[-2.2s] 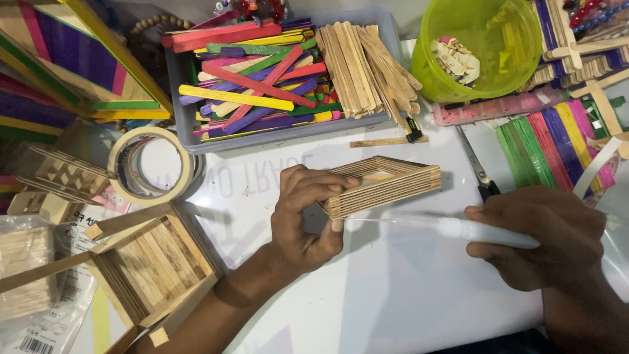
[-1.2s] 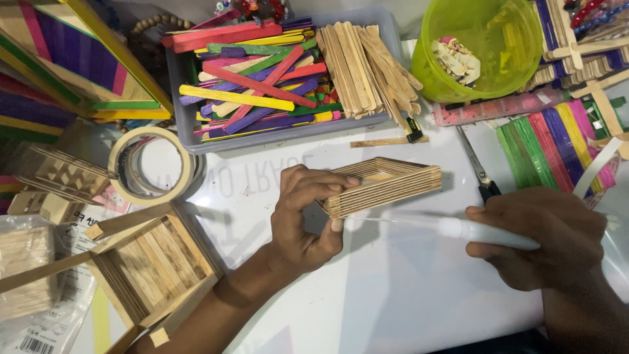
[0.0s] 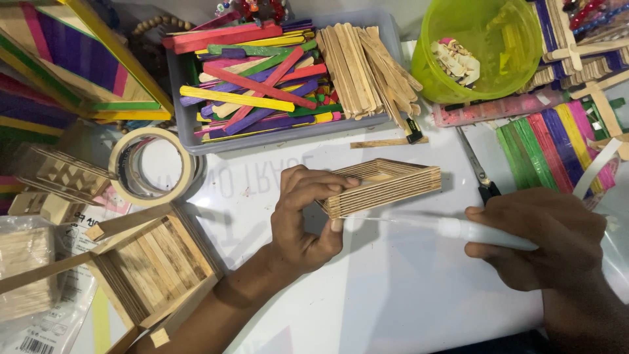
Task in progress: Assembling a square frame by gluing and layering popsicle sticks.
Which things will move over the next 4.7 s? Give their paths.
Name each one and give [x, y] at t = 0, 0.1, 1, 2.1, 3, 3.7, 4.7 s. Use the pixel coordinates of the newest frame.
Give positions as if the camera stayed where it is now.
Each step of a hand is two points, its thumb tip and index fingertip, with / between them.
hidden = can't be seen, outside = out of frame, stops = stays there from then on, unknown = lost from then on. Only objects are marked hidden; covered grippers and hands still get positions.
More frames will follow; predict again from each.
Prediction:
square popsicle stick frame: [379, 187] [380, 187] [355, 188] [419, 233] [430, 245] [414, 208] [411, 194]
white glue bottle with long nozzle: [482, 233] [482, 232] [529, 150] [529, 178] [515, 175] [548, 165] [535, 216]
left hand: [341, 214]/[335, 195] [341, 214]/[334, 195] [300, 186]/[303, 165] [362, 216]/[372, 179] [390, 226]/[396, 217] [371, 228]/[377, 197] [354, 222]/[367, 195]
right hand: [466, 244]/[475, 208] [467, 242]/[476, 207] [499, 155]/[516, 135] [470, 188]/[459, 184] [478, 197]/[496, 167] [511, 188]/[525, 156] [541, 238]/[504, 201]

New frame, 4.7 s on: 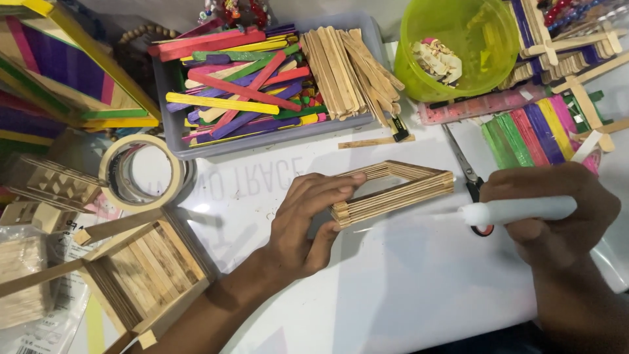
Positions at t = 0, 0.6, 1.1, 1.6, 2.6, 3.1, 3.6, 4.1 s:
square popsicle stick frame: [391, 192] [390, 194] [390, 195] [389, 194] [369, 187] [351, 178] [346, 180] [343, 193]
white glue bottle with long nozzle: [513, 209] [507, 224] [506, 225] [506, 225] [527, 133] [498, 105] [486, 114] [458, 129]
left hand: [336, 222]/[349, 194] [335, 220]/[348, 195] [335, 220]/[348, 196] [335, 220]/[348, 195] [318, 203]/[323, 172] [305, 179]/[313, 152] [300, 175]/[312, 156] [290, 169]/[308, 149]
right hand: [517, 231]/[485, 196] [500, 236]/[500, 199] [499, 234]/[500, 201] [501, 235]/[501, 198] [525, 152]/[522, 125] [502, 118]/[499, 91] [474, 132]/[496, 96] [457, 134]/[479, 126]

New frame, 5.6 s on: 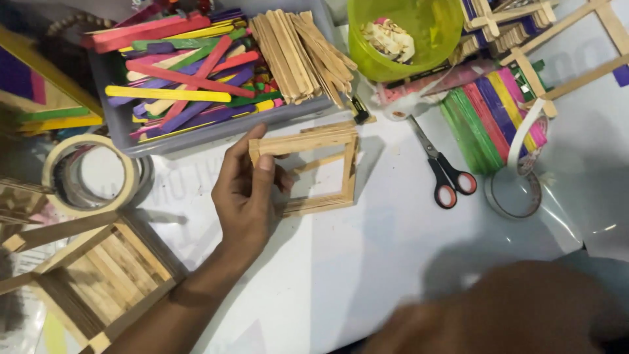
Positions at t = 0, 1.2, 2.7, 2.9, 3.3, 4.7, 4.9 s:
square popsicle stick frame: [307, 173] [326, 187] [327, 192] [327, 194] [324, 188] [328, 175] [327, 175]
plain trimmed popsicle stick: [316, 163] [375, 119] [319, 162] [319, 162] [319, 160] [326, 188] [326, 188]
left hand: [262, 160]/[260, 129] [272, 172]/[292, 149] [304, 177]/[299, 142] [297, 172]/[299, 145] [281, 171]/[287, 148] [281, 208]/[284, 180] [282, 209]/[285, 179]
right hand: [599, 190]/[563, 184] [405, 137]/[406, 123] [350, 169]/[351, 161] [351, 166]/[350, 161] [377, 170]/[375, 151] [377, 177]/[392, 158] [378, 173]/[392, 162]

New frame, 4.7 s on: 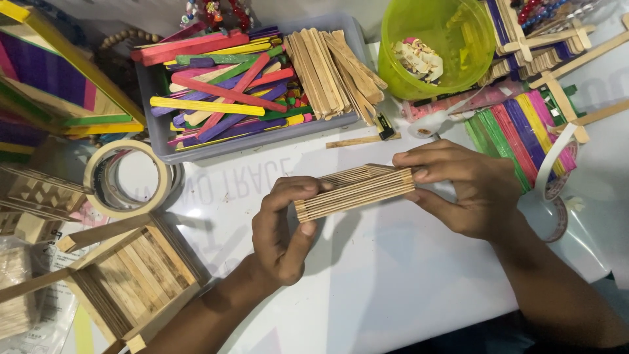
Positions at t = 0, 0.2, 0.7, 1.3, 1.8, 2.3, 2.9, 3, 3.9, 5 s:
square popsicle stick frame: [354, 191] [354, 191] [358, 203] [359, 205] [354, 201] [359, 191] [364, 194] [363, 195] [368, 215] [364, 207]
plain trimmed popsicle stick: [357, 206] [357, 205] [355, 176] [357, 172] [355, 177] [362, 189] [364, 189] [363, 189] [360, 172] [360, 184]
left hand: [308, 221]/[312, 194] [309, 222]/[313, 192] [307, 196]/[310, 180] [306, 192]/[308, 180] [299, 194]/[306, 183] [300, 210]/[299, 188] [308, 207]/[316, 193] [308, 207]/[316, 193] [308, 185]/[319, 180] [320, 203]/[315, 191]
right hand: [401, 195]/[419, 177] [403, 191]/[419, 181] [405, 167]/[411, 156] [405, 170]/[409, 158] [405, 176]/[410, 164] [412, 173]/[420, 168] [416, 174]/[424, 166] [416, 178]/[422, 169] [411, 167]/[403, 156] [413, 177]/[409, 168]

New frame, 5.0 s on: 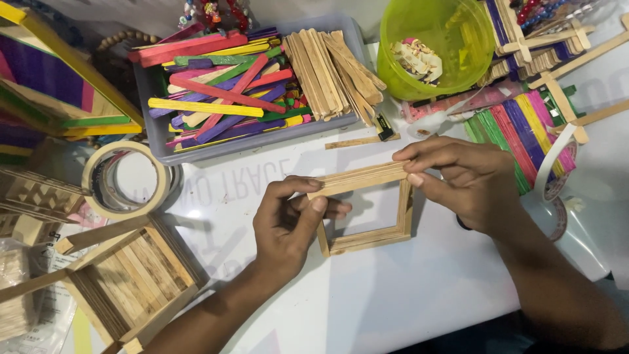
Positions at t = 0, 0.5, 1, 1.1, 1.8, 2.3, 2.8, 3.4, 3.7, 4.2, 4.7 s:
square popsicle stick frame: [363, 207] [361, 208] [362, 209] [361, 205] [370, 183] [371, 187] [372, 187] [374, 184] [368, 181] [348, 163] [351, 160]
white glue bottle with long nozzle: [428, 124] [428, 124] [428, 124] [428, 124] [428, 124] [428, 124] [428, 124] [428, 123] [440, 120] [475, 150] [453, 171]
plain trimmed popsicle stick: [359, 185] [358, 177] [360, 181] [366, 189] [377, 198] [377, 201] hidden hidden hidden hidden hidden
left hand: [319, 204]/[314, 191] [314, 195]/[309, 186] [313, 201]/[309, 192] [315, 211]/[314, 201] [336, 219]/[326, 197] [333, 219]/[324, 197] [333, 223]/[325, 201] [333, 223]/[325, 205] [332, 220]/[320, 202] [315, 205]/[304, 187] [315, 204]/[303, 184]
right hand: [412, 178]/[408, 168] [418, 167]/[403, 156] [417, 176]/[409, 165] [411, 190]/[412, 170] [414, 178]/[410, 164] [417, 183]/[410, 168] [511, 123]/[499, 128] [431, 136]/[451, 121] [436, 135]/[457, 125] [460, 155]/[460, 149] [444, 193]/[444, 157]

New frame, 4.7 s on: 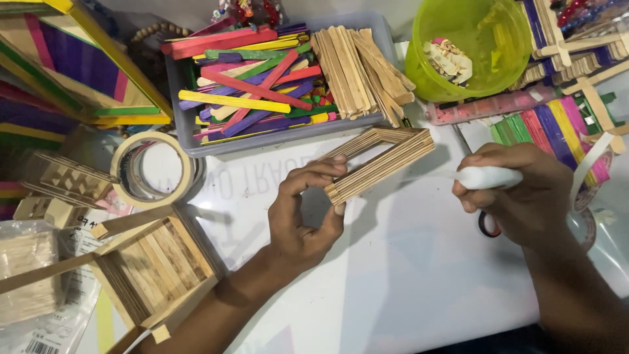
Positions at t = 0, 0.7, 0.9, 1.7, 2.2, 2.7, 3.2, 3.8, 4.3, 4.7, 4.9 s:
white glue bottle with long nozzle: [486, 178] [491, 200] [487, 206] [485, 213] stops
right hand: [471, 199]/[473, 163] [483, 216]/[478, 176] [475, 221]/[478, 183] [468, 223]/[475, 190] [471, 225]/[477, 191] stops

